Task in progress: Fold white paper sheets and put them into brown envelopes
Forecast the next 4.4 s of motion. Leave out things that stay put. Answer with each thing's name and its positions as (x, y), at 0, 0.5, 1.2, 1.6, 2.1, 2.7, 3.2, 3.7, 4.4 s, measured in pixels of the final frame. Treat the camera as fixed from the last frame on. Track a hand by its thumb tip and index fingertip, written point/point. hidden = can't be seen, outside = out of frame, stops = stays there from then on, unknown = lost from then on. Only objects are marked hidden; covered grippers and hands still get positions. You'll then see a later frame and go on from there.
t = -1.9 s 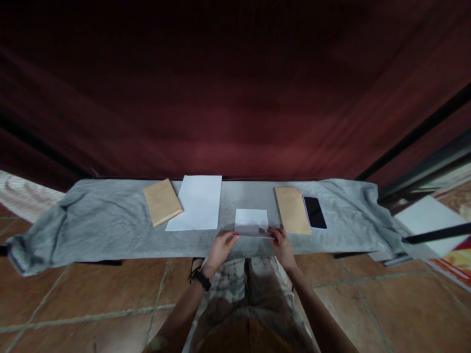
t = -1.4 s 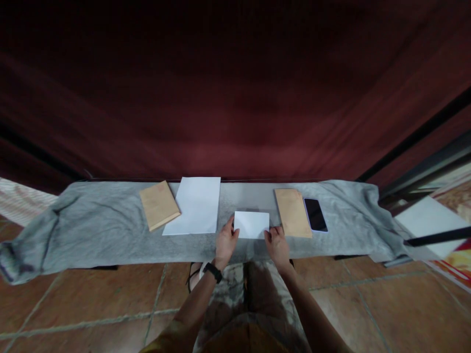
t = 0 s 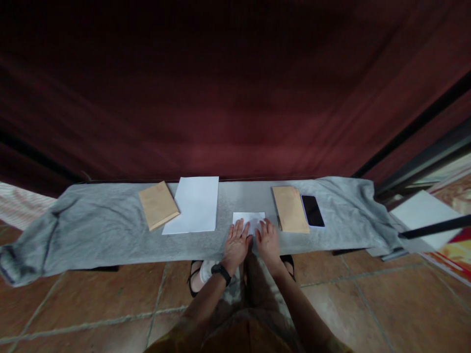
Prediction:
left hand: (248, 238)/(249, 225) (241, 238)/(238, 224) (255, 228)/(251, 216) (243, 227)/(240, 215) (243, 227)/(239, 215) (241, 230)/(235, 218) (239, 238)/(246, 229) (237, 235)/(243, 233) (229, 222)/(229, 213)
right hand: (258, 232)/(258, 223) (254, 240)/(258, 225) (260, 240)/(259, 226) (250, 229)/(252, 217) (255, 226)/(260, 215) (259, 227)/(264, 215) (259, 227)/(264, 215) (262, 228)/(264, 218) (256, 229)/(257, 234)

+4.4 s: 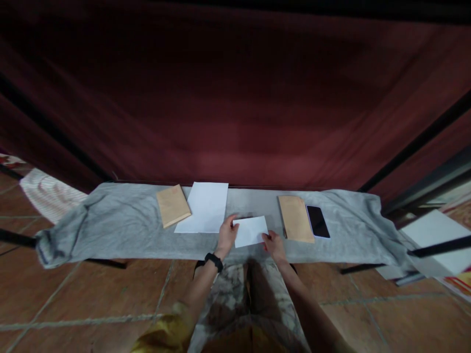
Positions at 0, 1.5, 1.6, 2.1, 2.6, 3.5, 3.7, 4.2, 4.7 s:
folded white paper sheet: (250, 231) (253, 229) (251, 231) (251, 230) (254, 233) (252, 233) (253, 233) (253, 233) (256, 220)
left hand: (236, 225)/(237, 217) (253, 236)/(250, 224) (249, 236)/(246, 224) (245, 238)/(246, 225) (250, 238)/(246, 225) (259, 235)/(261, 225) (252, 234)/(251, 222) (249, 233)/(249, 223) (245, 219)/(247, 219)
right hand: (262, 233)/(262, 239) (258, 245)/(255, 231) (257, 244)/(255, 232) (248, 238)/(250, 225) (261, 240)/(265, 228) (260, 252)/(261, 238) (260, 254)/(264, 239) (260, 255)/(264, 240) (268, 251)/(269, 237)

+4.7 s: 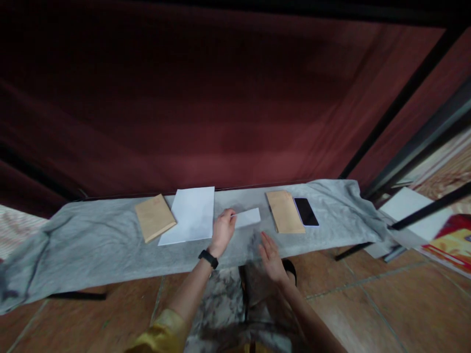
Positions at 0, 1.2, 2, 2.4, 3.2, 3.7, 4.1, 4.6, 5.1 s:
folded white paper sheet: (245, 219) (243, 235) (241, 234) (244, 242) (244, 235) stops
left hand: (234, 219)/(236, 218) (238, 243)/(233, 229) (232, 250)/(238, 243) (234, 235)/(237, 237) (248, 248)/(245, 233) (239, 248)/(237, 232) (244, 245)/(239, 230) (239, 240)/(235, 227) (239, 241)/(235, 227)
right hand: (261, 248)/(261, 234) (252, 238)/(254, 225) (257, 236)/(254, 226) (257, 239)/(254, 234) (261, 234)/(261, 233) (249, 243)/(250, 229) (254, 243)/(256, 229) (251, 241)/(253, 228) (246, 243)/(247, 230)

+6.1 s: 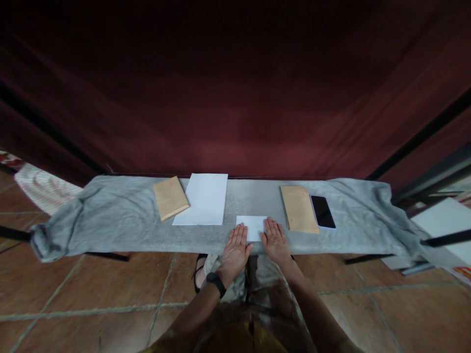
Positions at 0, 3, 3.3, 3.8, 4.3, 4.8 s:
brown envelope: (171, 197) (216, 229) (213, 231) (211, 233) (229, 235) (237, 251)
right hand: (263, 235)/(266, 220) (241, 236)/(240, 228) (239, 243)/(235, 237) (243, 245)/(241, 240) (252, 239)/(249, 238) (256, 247)/(250, 246)

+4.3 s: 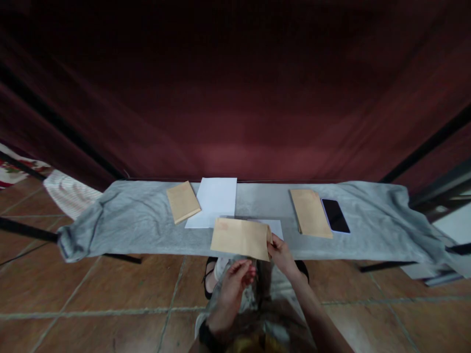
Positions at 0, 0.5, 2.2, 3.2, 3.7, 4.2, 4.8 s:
folded white paper sheet: (272, 228) (272, 228) (272, 228) (272, 228) (272, 228) (262, 232) (265, 232)
brown envelope: (241, 238) (249, 255) (255, 262) (255, 270) (228, 237) (217, 220) (220, 221)
left hand: (250, 263)/(249, 263) (251, 274)/(252, 239) (253, 278)/(258, 251) (245, 286)/(254, 256) (218, 250)/(221, 223) (210, 234)/(212, 207) (212, 233)/(215, 207)
right hand: (265, 242)/(261, 241) (269, 251)/(263, 249) (275, 264)/(273, 269) unknown

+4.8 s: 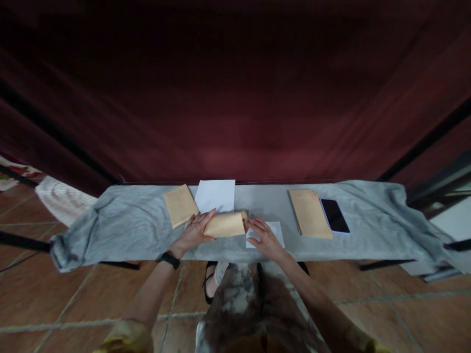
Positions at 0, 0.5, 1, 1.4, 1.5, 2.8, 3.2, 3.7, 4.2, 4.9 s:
left hand: (212, 237)/(214, 211) (212, 237)/(213, 210) (232, 255)/(238, 238) (266, 266)/(262, 245) (266, 264)/(262, 245) (273, 245)/(267, 231) (267, 239)/(264, 225) (270, 236)/(265, 221) (267, 239)/(258, 225) (258, 225)/(262, 222)
right hand: (250, 238)/(246, 227) (244, 228)/(242, 234) (253, 236)/(246, 230) (275, 241)/(274, 229) (276, 241)/(275, 229) (276, 223)/(272, 218) (274, 238)/(275, 224) (278, 240)/(283, 225) (279, 241)/(283, 226) (282, 242)/(283, 229)

